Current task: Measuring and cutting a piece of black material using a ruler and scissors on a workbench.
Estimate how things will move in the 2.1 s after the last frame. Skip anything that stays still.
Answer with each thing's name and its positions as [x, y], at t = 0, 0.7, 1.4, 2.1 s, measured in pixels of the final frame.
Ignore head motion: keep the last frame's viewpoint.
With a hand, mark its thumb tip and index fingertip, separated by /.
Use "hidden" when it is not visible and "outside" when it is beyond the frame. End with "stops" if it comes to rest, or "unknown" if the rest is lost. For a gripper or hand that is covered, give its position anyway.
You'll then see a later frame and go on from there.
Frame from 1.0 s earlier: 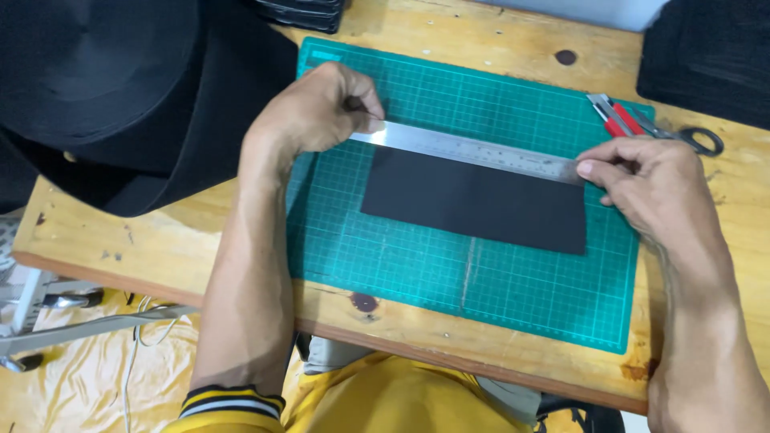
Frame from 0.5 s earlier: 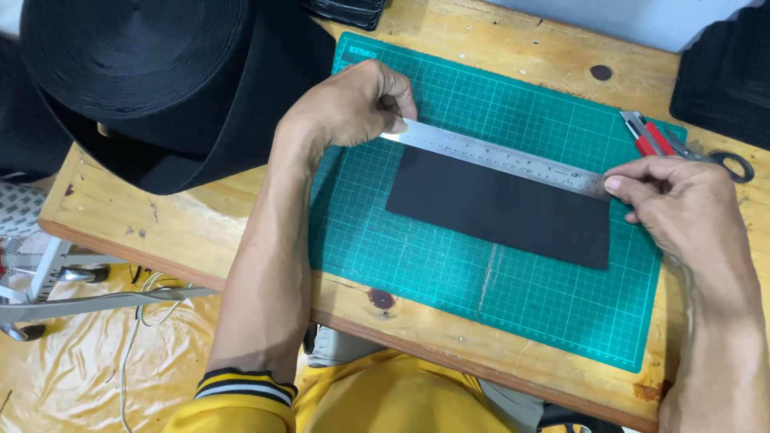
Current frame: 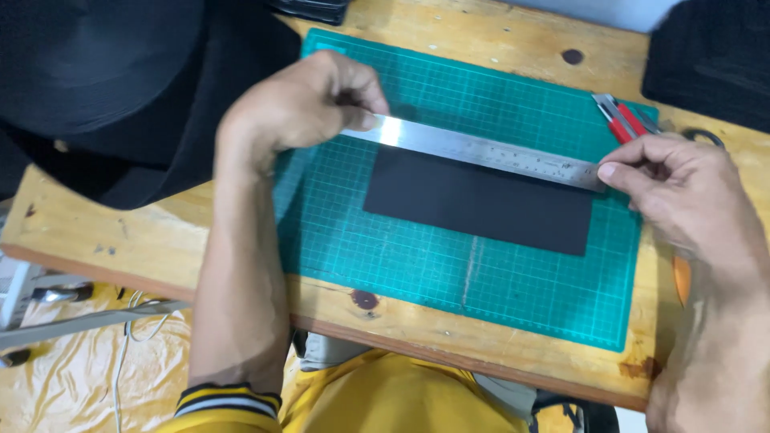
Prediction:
steel ruler: [467, 149] [447, 194] [444, 198] [437, 199]
left hand: [370, 126]/[380, 123] [370, 166]/[384, 175] [367, 175]/[383, 177] [350, 173]/[370, 175]
right hand: [601, 169]/[598, 171] [577, 217]/[573, 229] [571, 221]/[566, 225] [566, 218]/[564, 219]

